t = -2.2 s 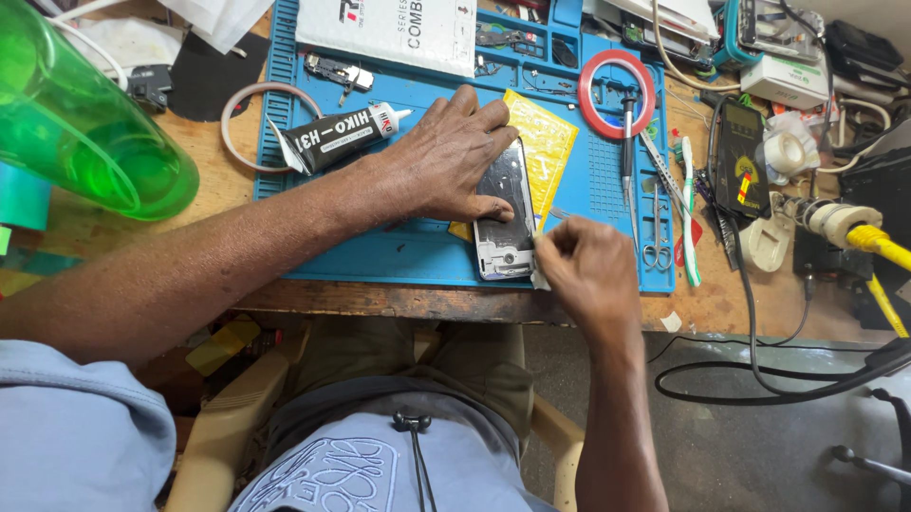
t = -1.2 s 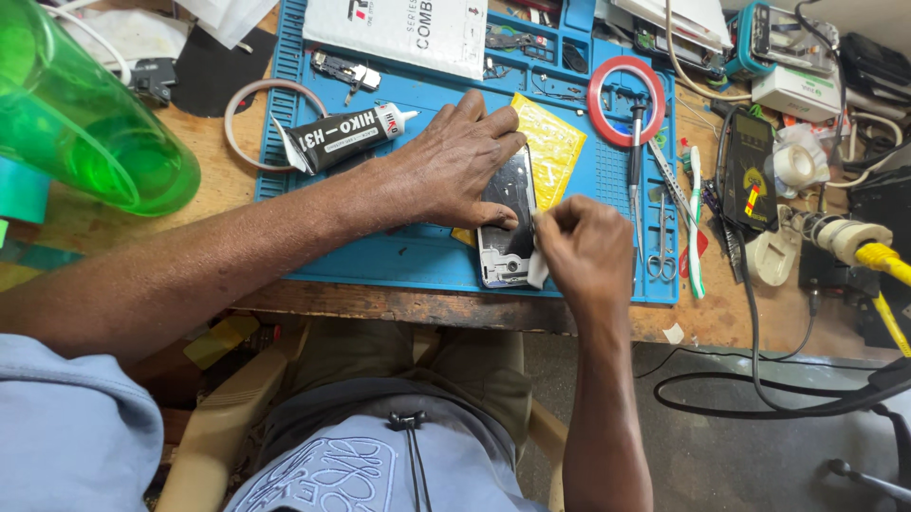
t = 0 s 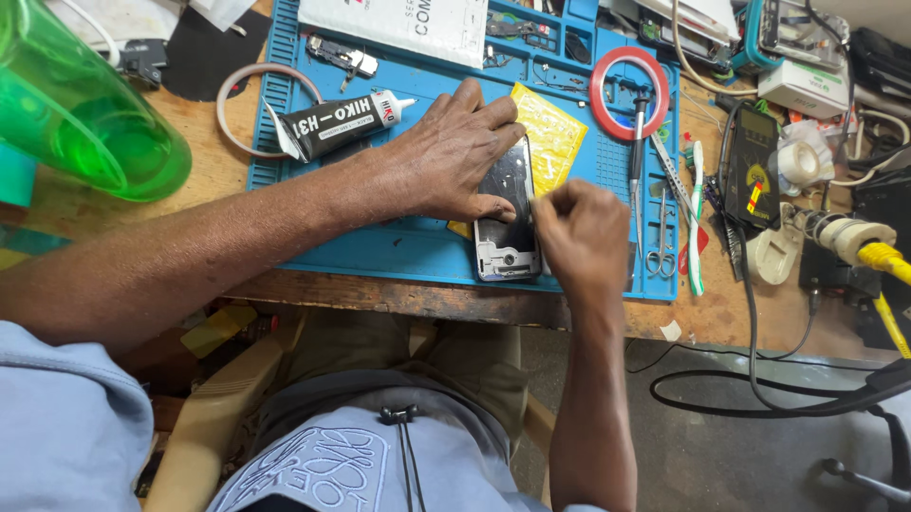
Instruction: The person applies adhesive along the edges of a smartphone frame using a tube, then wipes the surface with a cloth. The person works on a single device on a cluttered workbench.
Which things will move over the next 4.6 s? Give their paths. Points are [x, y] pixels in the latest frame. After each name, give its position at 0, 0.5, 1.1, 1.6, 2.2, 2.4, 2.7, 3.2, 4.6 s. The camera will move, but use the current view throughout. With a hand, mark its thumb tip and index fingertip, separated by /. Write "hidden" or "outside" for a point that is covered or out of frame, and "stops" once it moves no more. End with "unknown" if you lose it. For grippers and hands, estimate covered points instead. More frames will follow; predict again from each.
black smartphone frame: [507, 209] [506, 211] [505, 207] [503, 213] [508, 209] [510, 207] [535, 179] [497, 186] [481, 184]
small stained white cloth: [544, 256] [542, 254] [540, 253] [559, 234] [581, 211] [615, 213] [619, 225] [600, 186] [558, 168]
left hand: [508, 223]/[514, 131] [505, 225]/[513, 136] [504, 223]/[510, 139] [503, 227]/[513, 144] [499, 149]/[478, 132] [515, 128]/[495, 131] [569, 80]/[560, 97] [564, 118]/[552, 133] [529, 114]/[537, 133]
right hand: [537, 200]/[544, 209] [537, 206]/[545, 213] [540, 232]/[545, 239] [537, 142]/[540, 145] [591, 217]/[595, 206] [633, 215]/[634, 208] [649, 229]/[648, 216] [620, 178]/[626, 166] [560, 136]/[555, 138]

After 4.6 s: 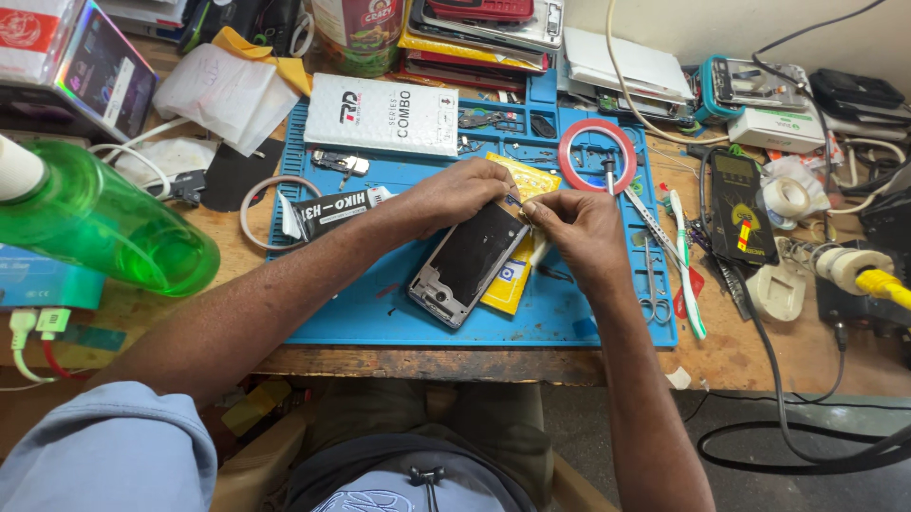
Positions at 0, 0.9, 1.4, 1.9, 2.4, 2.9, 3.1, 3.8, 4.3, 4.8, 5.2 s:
black smartphone frame: [471, 257] [464, 265] [463, 270] [476, 280] [464, 260] [462, 259] [461, 260] [467, 257] [468, 261] [460, 260] [454, 258]
small stained white cloth: [535, 235] [540, 249] [544, 262] [592, 256] [544, 285] [505, 310] [503, 309] [504, 298] [506, 297] [499, 295] [502, 303]
left hand: [502, 193]/[514, 205] [512, 199]/[500, 216] [514, 202]/[509, 218] [469, 324]/[473, 248] [441, 314]/[486, 264] [455, 338]/[481, 268] [467, 333]/[484, 269] [460, 331]/[498, 265] [460, 338]/[492, 263] [457, 339]/[478, 267] [454, 336]/[470, 264]
right hand: [530, 208]/[529, 209] [536, 219]/[534, 216] [525, 224]/[525, 236] [589, 241]/[586, 227] [546, 269]/[543, 255] [509, 290]/[512, 289] [507, 289]/[513, 292] [508, 292]/[510, 286] [506, 286]/[511, 288] [498, 274]/[504, 281] [496, 270]/[503, 281]

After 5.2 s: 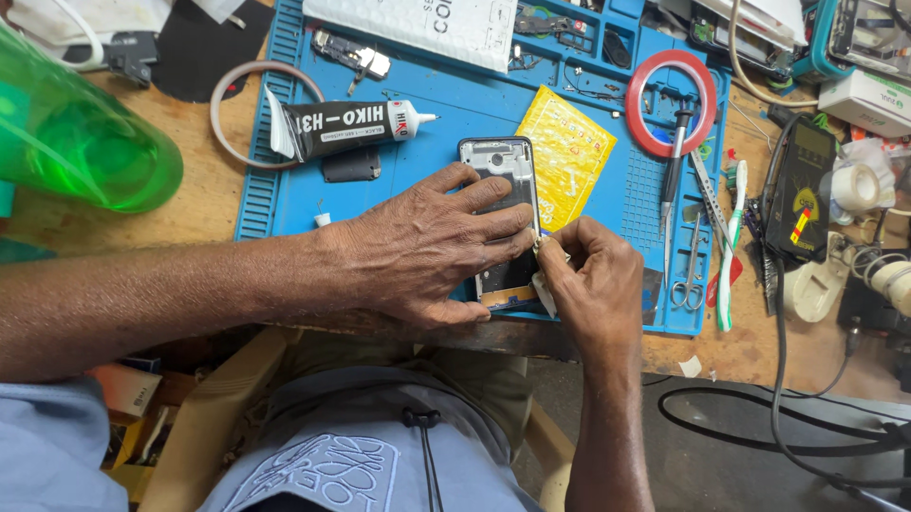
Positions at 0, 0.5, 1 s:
small stained white cloth: [544, 277] [606, 276] [602, 279]
left hand: [486, 318]/[522, 235] [480, 320]/[533, 238] [486, 322]/[540, 245]
right hand: [545, 238]/[549, 250] [628, 260]/[636, 247] [625, 272]/[633, 260]

